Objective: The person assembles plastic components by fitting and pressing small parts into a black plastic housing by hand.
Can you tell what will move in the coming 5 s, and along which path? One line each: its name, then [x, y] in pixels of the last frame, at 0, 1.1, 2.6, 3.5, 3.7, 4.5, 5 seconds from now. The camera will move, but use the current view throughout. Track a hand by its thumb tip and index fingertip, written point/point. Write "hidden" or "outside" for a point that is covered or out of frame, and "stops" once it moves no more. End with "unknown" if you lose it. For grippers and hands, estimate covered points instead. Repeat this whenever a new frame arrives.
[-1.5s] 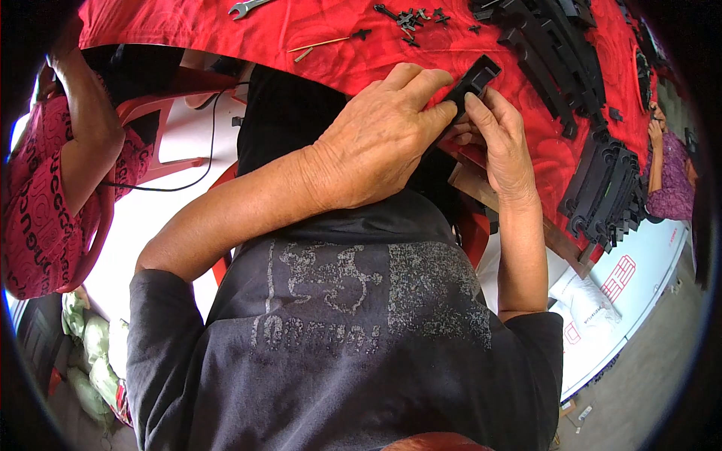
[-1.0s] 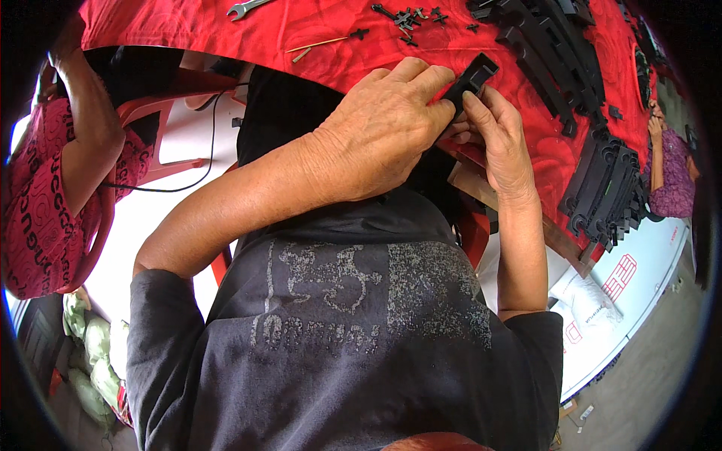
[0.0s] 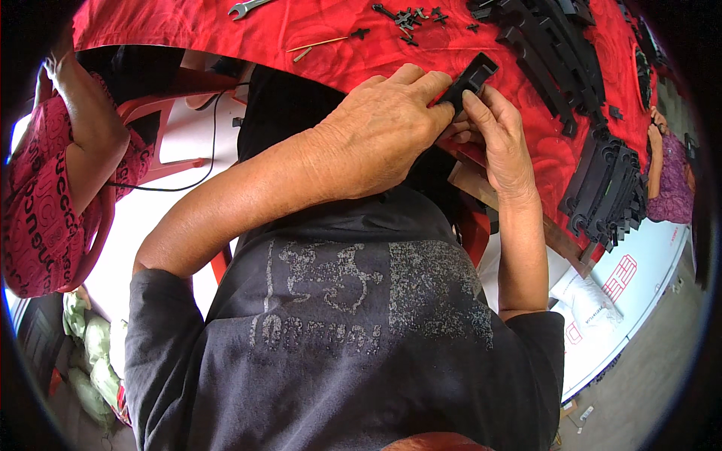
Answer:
black plastic handle housing: [455, 99] [456, 97] [447, 109] [455, 98] [459, 91] [459, 99] [441, 110]
left hand: [412, 142]/[443, 111] [417, 139]/[445, 109] [410, 173]/[443, 121] [411, 146]/[449, 101] [415, 137]/[449, 100] [419, 140]/[451, 101] [395, 137]/[404, 120]
right hand: [464, 93]/[451, 99] [466, 94]/[454, 98] [471, 91]/[452, 97] [472, 88]/[456, 99] [471, 88]/[453, 98] [474, 93]/[455, 100] [480, 90]/[463, 100]

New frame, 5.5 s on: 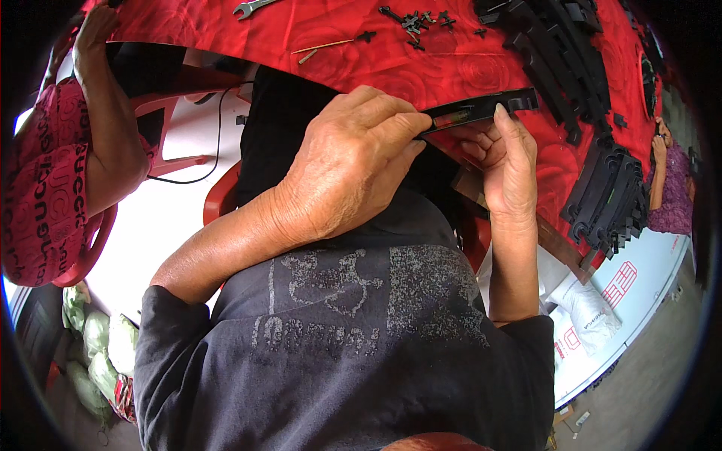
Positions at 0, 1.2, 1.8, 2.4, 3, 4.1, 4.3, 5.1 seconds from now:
black plastic handle housing: [449, 114] [465, 88] [464, 85] [466, 82] [465, 83] [461, 94] [465, 101] [472, 125]
left hand: [408, 146]/[425, 122] [422, 123]/[432, 72] [449, 115]/[438, 61] [455, 104]/[435, 54] [441, 79]/[439, 45] [397, 83]/[396, 76] [396, 89]/[395, 87] [421, 117]/[418, 112]
right hand: [500, 107]/[479, 113] [479, 136]/[500, 121] [458, 132]/[479, 127] [450, 133]/[475, 113] [446, 131]/[463, 123] [494, 139]/[497, 112] [505, 144]/[504, 112] [526, 150]/[525, 117]

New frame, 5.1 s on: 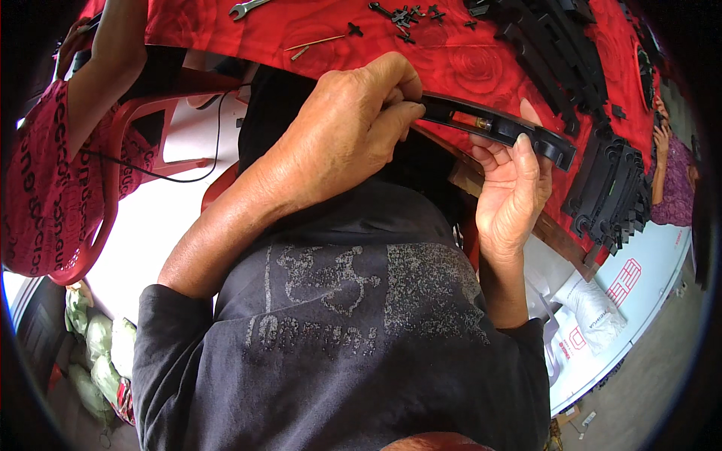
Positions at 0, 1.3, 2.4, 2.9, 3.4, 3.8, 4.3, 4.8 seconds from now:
black plastic handle housing: [465, 114] [461, 121] [451, 135] [452, 135] [443, 132] [437, 138] [442, 139] [458, 146]
left hand: [412, 107]/[410, 102] [421, 119]/[425, 109] [415, 124]/[423, 116] [424, 130]/[435, 121] [420, 125]/[428, 115] [413, 130]/[422, 109] [419, 131]/[427, 108] [436, 137]/[445, 109]
right hand: [521, 138]/[519, 106] [506, 138]/[501, 110] [529, 170]/[495, 140] [491, 163]/[469, 127] [475, 156]/[451, 125] [461, 151]/[445, 135] [469, 154]/[454, 136] [488, 161]/[474, 143]

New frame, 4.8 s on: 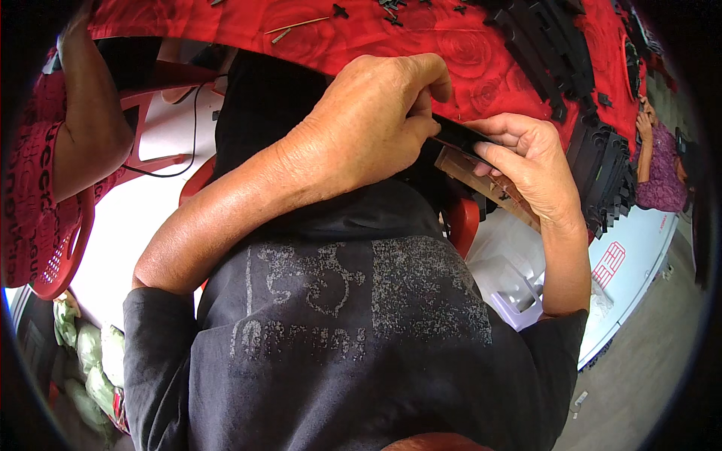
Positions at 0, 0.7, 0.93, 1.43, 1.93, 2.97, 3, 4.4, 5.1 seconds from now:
black plastic handle housing: [447, 131] [462, 128] [467, 120] [461, 121] [460, 121] [460, 120] [460, 120] [446, 120] [449, 115]
left hand: [425, 121]/[434, 93] [439, 116]/[452, 87] [443, 109]/[455, 80] [437, 106]/[451, 76] [435, 109]/[452, 79] [437, 112]/[450, 79] [436, 112]/[448, 79] [423, 118]/[428, 105] [429, 118]/[434, 104]
right hand: [477, 147]/[462, 128] [491, 144]/[476, 124] [495, 137]/[482, 116] [485, 134]/[472, 115] [484, 137]/[469, 117] [489, 135]/[473, 115] [489, 135]/[473, 115] [478, 139]/[468, 118] [479, 133]/[467, 111]

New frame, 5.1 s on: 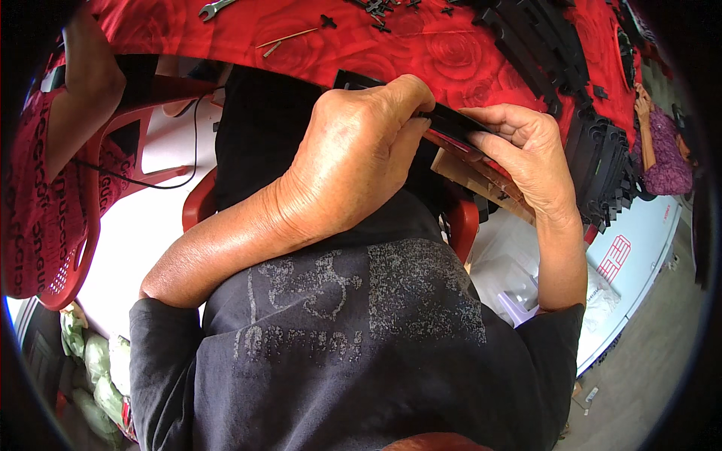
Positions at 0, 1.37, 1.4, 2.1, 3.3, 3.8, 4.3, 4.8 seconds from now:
black plastic handle housing: [439, 118] [442, 111] [442, 111] [445, 110] [436, 91] stops
left hand: [418, 123]/[423, 109] [424, 110]/[428, 96] [424, 110]/[427, 96] [428, 102]/[432, 92] [421, 80]/[428, 68] stops
right hand: [471, 134]/[458, 113] [469, 128]/[456, 106] [469, 128]/[456, 106] [468, 125]/[458, 104] [441, 104]/[443, 95] [440, 103]/[441, 98] [441, 104]/[438, 98] [443, 105]/[434, 91]

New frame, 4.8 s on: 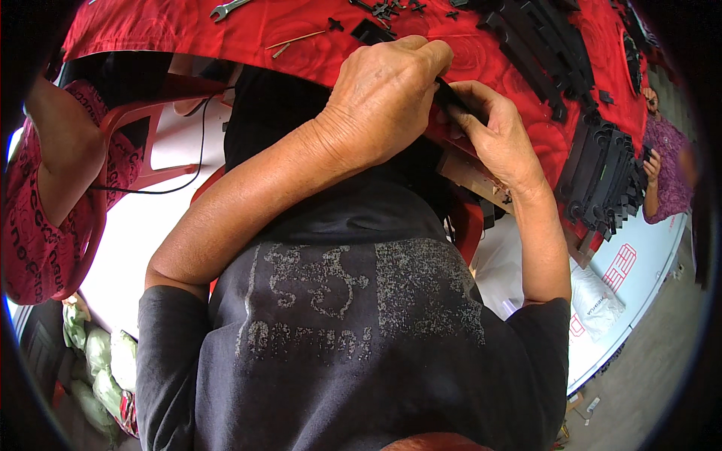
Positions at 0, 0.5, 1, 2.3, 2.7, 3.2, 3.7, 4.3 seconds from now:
black plastic handle housing: [441, 89] [439, 90] [439, 91] [439, 95] [443, 101] [430, 79] [431, 77] [442, 84]
left hand: [429, 84]/[434, 69] [427, 84]/[433, 69] [422, 85]/[431, 71] [425, 86]/[431, 71] [426, 89]/[434, 77] [431, 94]/[444, 82] [433, 91]/[448, 79] [433, 91]/[426, 73]

